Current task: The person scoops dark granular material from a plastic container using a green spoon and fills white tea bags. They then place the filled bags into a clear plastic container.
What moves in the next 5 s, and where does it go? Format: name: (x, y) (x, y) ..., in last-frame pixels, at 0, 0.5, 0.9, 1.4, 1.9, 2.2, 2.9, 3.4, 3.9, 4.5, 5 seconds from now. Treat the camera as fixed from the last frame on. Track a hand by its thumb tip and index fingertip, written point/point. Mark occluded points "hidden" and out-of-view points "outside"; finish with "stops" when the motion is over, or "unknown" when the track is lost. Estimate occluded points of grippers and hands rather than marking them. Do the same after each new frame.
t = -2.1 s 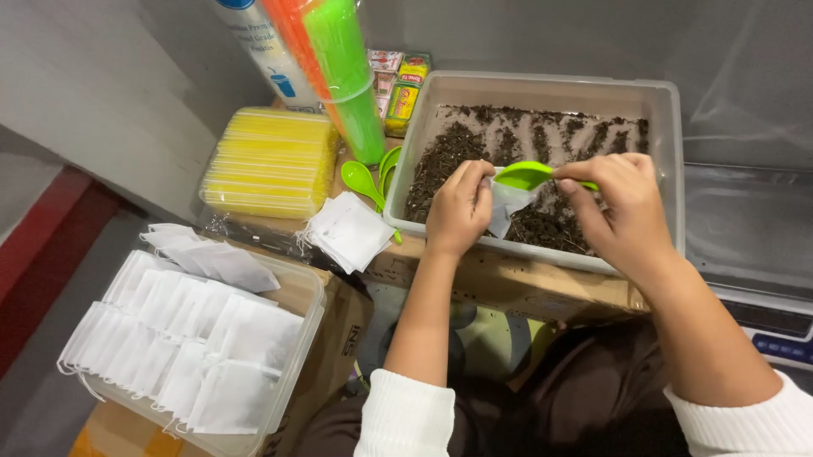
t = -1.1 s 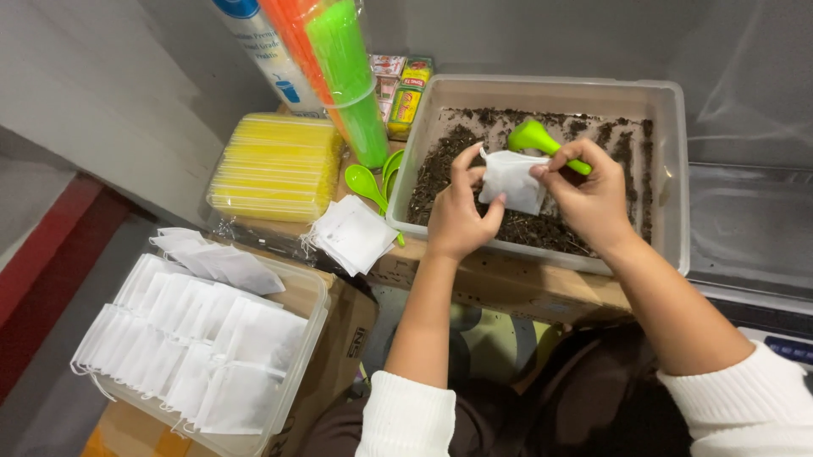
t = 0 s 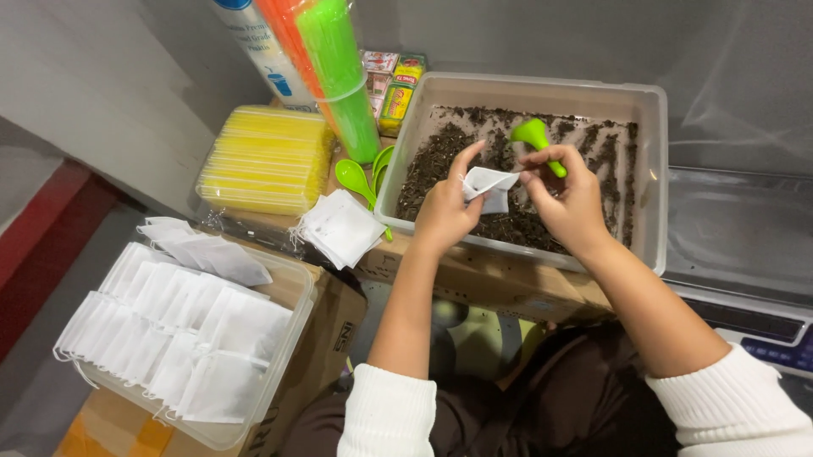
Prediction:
green plastic spoon: (542, 145) (518, 155) (530, 151) (538, 151) (559, 195) (553, 200) (557, 198) (572, 186) (547, 150) (523, 149) (509, 171)
white drawstring tea bag: (490, 189) (492, 198) (500, 193) (490, 198) (485, 209) (487, 203) stops
left hand: (488, 201)/(484, 143) (496, 216)/(495, 163) (484, 184)/(485, 174) (464, 184)/(468, 186) (461, 185)/(463, 194) (464, 182)/(466, 196) (470, 192)/(484, 189) (461, 199)/(468, 200) (467, 194)/(473, 196) stops
right hand: (525, 171)/(535, 158) (515, 186)/(524, 186) (520, 180)/(532, 183) (551, 157)/(541, 149) (569, 177)/(576, 191) (565, 176)/(569, 197) (563, 171)/(569, 192) (596, 148)/(584, 165) (580, 114)/(564, 130) (538, 128)/(526, 138) (517, 184)/(512, 174)

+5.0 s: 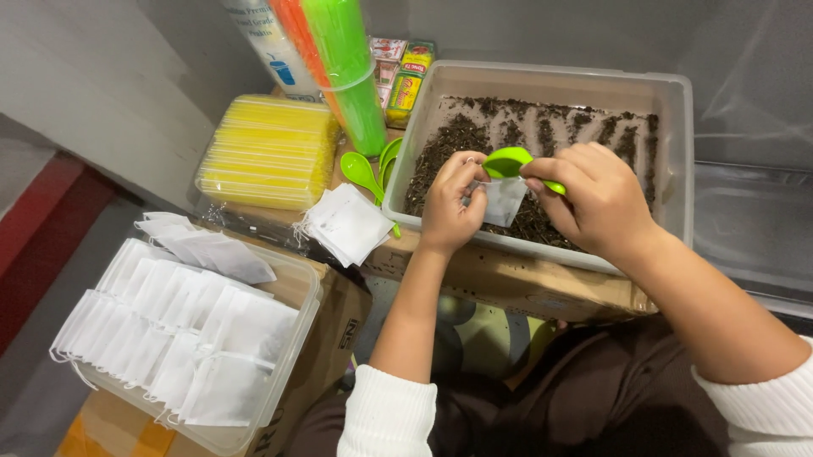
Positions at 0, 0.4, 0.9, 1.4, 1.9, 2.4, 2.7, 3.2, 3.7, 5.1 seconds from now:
green plastic spoon: (525, 166) (612, 164) (615, 251) (634, 254) stops
white drawstring tea bag: (503, 201) (502, 182) (504, 184) (507, 185) (498, 185) (500, 182) (496, 179) (489, 179) (314, 250) (269, 247)
left hand: (479, 186)/(486, 187) (480, 172)/(489, 167) (487, 176)/(487, 173) (490, 178)/(497, 172) (481, 169)/(470, 144) (484, 170)/(467, 129) (478, 164)/(456, 125) (462, 169)/(440, 139) (297, 338)/(267, 322) (283, 354)/(285, 338)
right hand: (533, 179)/(527, 169) (648, 152)/(639, 153) (628, 242)/(638, 255) (583, 208)/(611, 206) (512, 165)/(507, 160) (513, 172)/(515, 164) (506, 182)/(510, 165) (503, 184)/(504, 178) (328, 245)/(327, 238) (299, 296)/(286, 288)

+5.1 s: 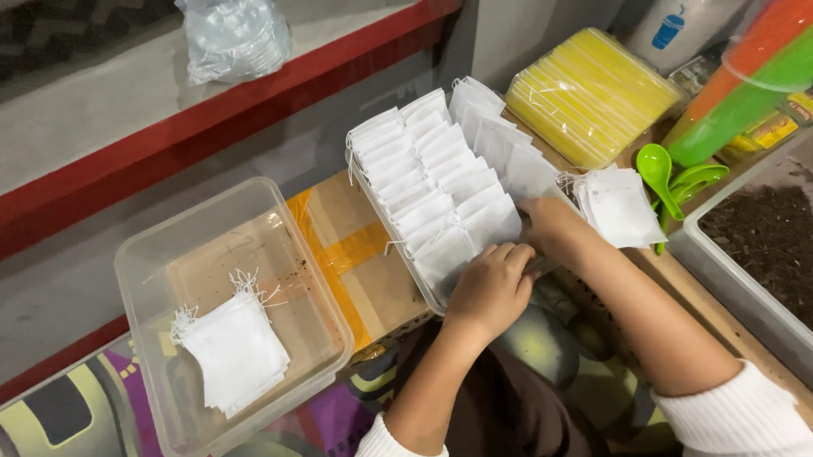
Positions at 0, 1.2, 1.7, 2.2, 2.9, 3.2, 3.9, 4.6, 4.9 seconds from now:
white drawstring tea bag: (619, 206) (619, 206) (614, 195) (620, 206) outside outside outside outside outside
left hand: (524, 273)/(530, 261) (533, 271)/(533, 257) (534, 274)/(535, 258) (623, 210)/(576, 148) outside outside outside outside outside
right hand: (523, 232)/(510, 217) (598, 222)/(611, 212) (612, 221)/(614, 222) (632, 204)/(634, 206) outside outside outside outside outside

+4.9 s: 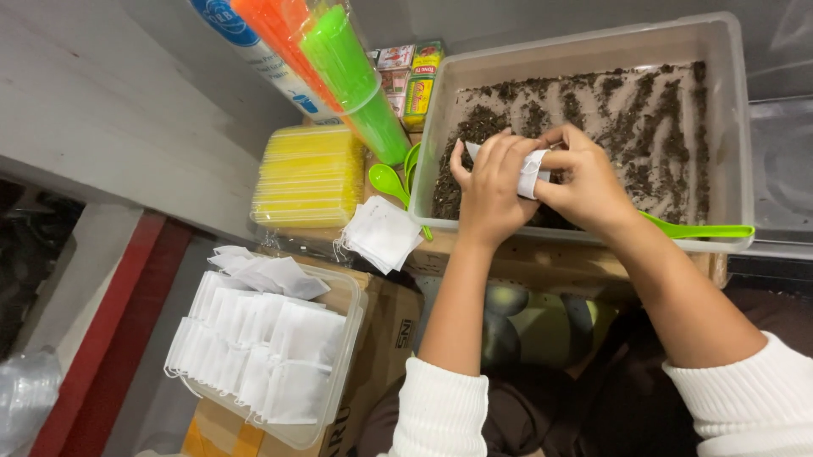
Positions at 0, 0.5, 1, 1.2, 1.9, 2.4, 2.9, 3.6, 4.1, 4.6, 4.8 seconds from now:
green plastic spoon: (676, 230) (676, 230) (656, 231) (653, 232) (621, 201) (637, 181) (632, 186) (608, 149) (559, 128) (543, 140) (542, 139)
white drawstring tea bag: (528, 170) (531, 174) (511, 175) (488, 176) (492, 173) (492, 173) (499, 170) (511, 168) (516, 176) (510, 173) (505, 171)
left hand: (528, 195)/(537, 143) (529, 195)/(539, 146) (526, 179)/(505, 154) (502, 175)/(469, 151) (509, 182)/(466, 141) (509, 181)/(467, 141) (518, 180)/(480, 140) (534, 181)/(481, 139) (536, 193)/(497, 149) (530, 190)/(475, 132) (523, 188)/(473, 136)
right hand: (530, 181)/(529, 171) (534, 191)/(537, 179) (665, 230)/(710, 229) (693, 224)/(713, 242) (616, 182)/(628, 186) (664, 142)/(658, 162) (660, 137)/(654, 168) (644, 75)/(625, 122) (595, 49)/(571, 100) (562, 103)/(555, 129) (558, 111)/(552, 126)

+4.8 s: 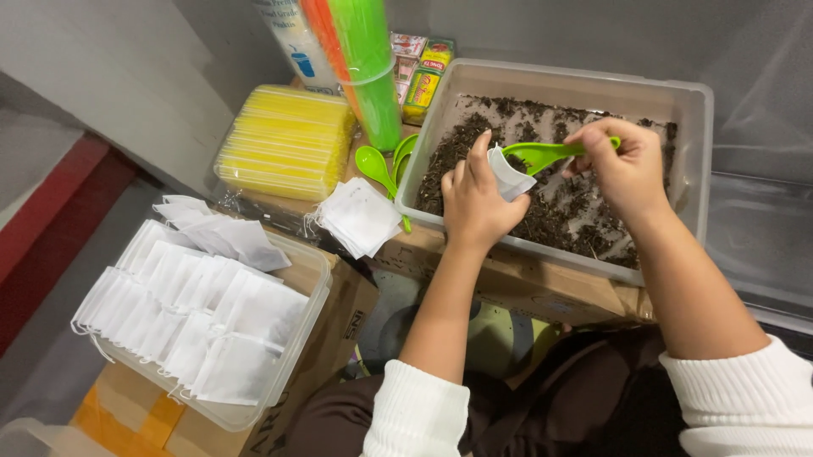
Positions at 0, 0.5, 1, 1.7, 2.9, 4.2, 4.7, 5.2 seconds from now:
green plastic spoon: (554, 152) (551, 154) (543, 163) (589, 145) (628, 213) (550, 159) stops
left hand: (521, 196)/(487, 135) (518, 193)/(485, 137) (520, 188)/(482, 138) (516, 184)/(473, 137) (522, 190)/(486, 137) (524, 202)/(508, 150) (525, 198)/(498, 145) (524, 195)/(485, 139)
right hand: (580, 128)/(568, 142) (566, 142)/(562, 145) (557, 168)/(553, 165) (627, 143)/(615, 147) (655, 177)/(658, 198) (568, 135)/(559, 146) (571, 150)/(563, 154) (576, 194)/(568, 176)

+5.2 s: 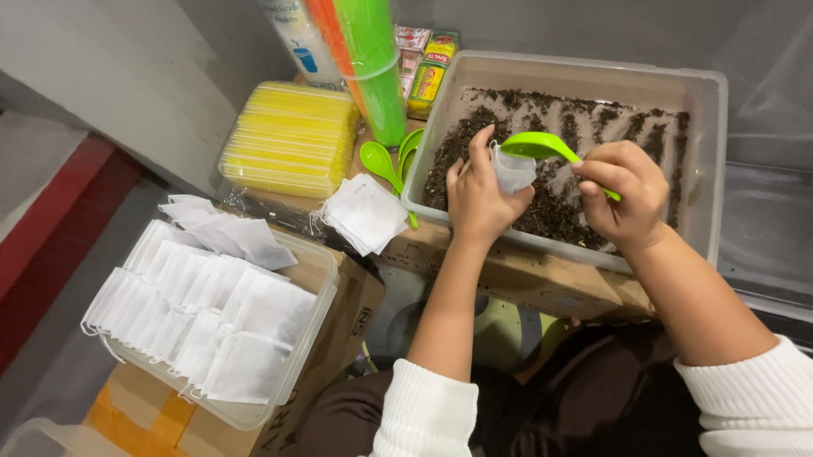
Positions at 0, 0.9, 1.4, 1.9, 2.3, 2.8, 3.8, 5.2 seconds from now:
green plastic spoon: (560, 152) (546, 167) (656, 192) (606, 213) (610, 213) (623, 199) (566, 154) (629, 197)
white drawstring tea bag: (512, 169) (505, 174) (508, 172) (509, 172) (509, 173) (507, 171) (524, 187) (529, 192)
left hand: (532, 188)/(492, 131) (520, 188)/(483, 134) (522, 188)/(493, 135) (520, 189)/(493, 136) (521, 188)/(493, 137) (523, 181)/(487, 133) (540, 205)/(517, 140) (504, 178)/(512, 150)
right hand: (587, 185)/(577, 167) (552, 209)/(551, 192) (670, 162)/(682, 180) (620, 182)/(612, 195) (627, 179)/(618, 196) (661, 157)/(645, 179) (591, 128)/(584, 142) (638, 167)/(655, 192)

